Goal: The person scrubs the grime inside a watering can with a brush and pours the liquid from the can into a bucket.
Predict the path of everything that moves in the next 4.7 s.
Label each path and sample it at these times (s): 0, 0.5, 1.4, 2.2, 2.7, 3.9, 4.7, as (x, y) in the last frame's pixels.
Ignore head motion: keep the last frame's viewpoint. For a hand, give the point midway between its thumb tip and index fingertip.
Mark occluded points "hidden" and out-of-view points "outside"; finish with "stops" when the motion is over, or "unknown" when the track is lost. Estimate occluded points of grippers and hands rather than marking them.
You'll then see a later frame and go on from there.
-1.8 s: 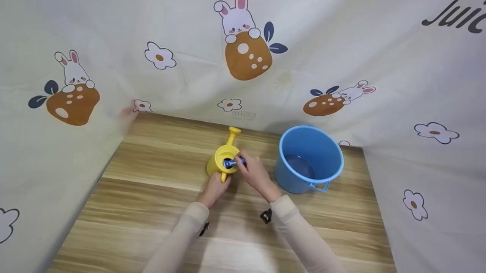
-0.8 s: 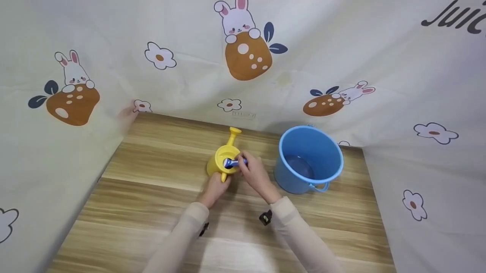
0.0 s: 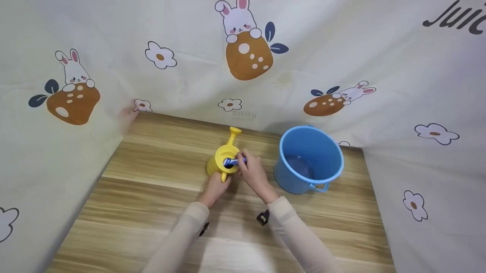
right hand: (234, 159) (228, 163) (227, 167) (228, 164) stops

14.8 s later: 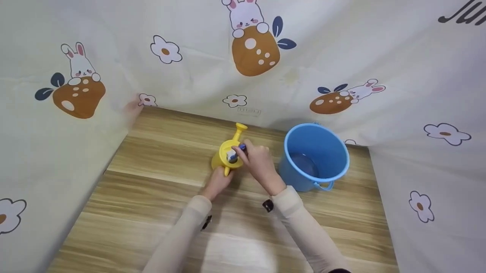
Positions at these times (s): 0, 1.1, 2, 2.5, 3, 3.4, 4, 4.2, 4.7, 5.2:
blue and white scrub brush: (236, 153) (237, 151) (237, 149) (237, 149) (238, 148) (256, 129) (262, 137) (263, 143) (261, 152) (260, 157)
right hand: (235, 150) (237, 147) (238, 144) (238, 144) (242, 141) (264, 122) (264, 133) (264, 139) (261, 152) (258, 158)

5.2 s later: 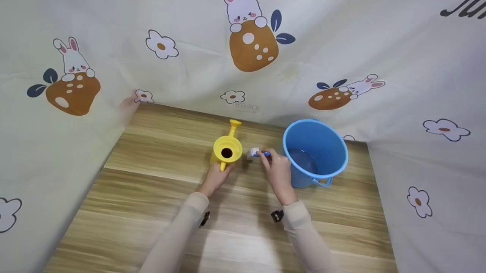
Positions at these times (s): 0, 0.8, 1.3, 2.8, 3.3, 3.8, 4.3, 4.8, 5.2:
blue and white scrub brush: (259, 154) (251, 168) (249, 169) stops
right hand: (257, 155) (248, 184) (244, 188) (249, 171) (256, 159) (284, 149) (317, 149) (336, 154) (336, 156)

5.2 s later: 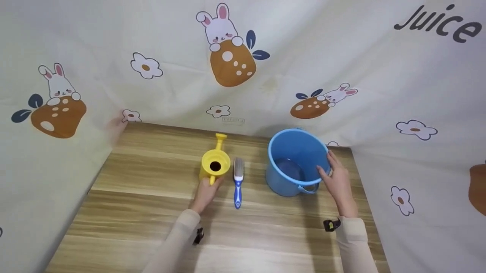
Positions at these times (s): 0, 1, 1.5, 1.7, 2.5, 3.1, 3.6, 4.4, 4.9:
yellow watering can: (215, 162) (223, 147) (235, 137) (239, 135) (256, 131) (269, 130) (275, 130) (278, 130) (280, 129)
left hand: (217, 185) (224, 172) (236, 163) (239, 161) (255, 157) (266, 157) (270, 157) (273, 157) (275, 157)

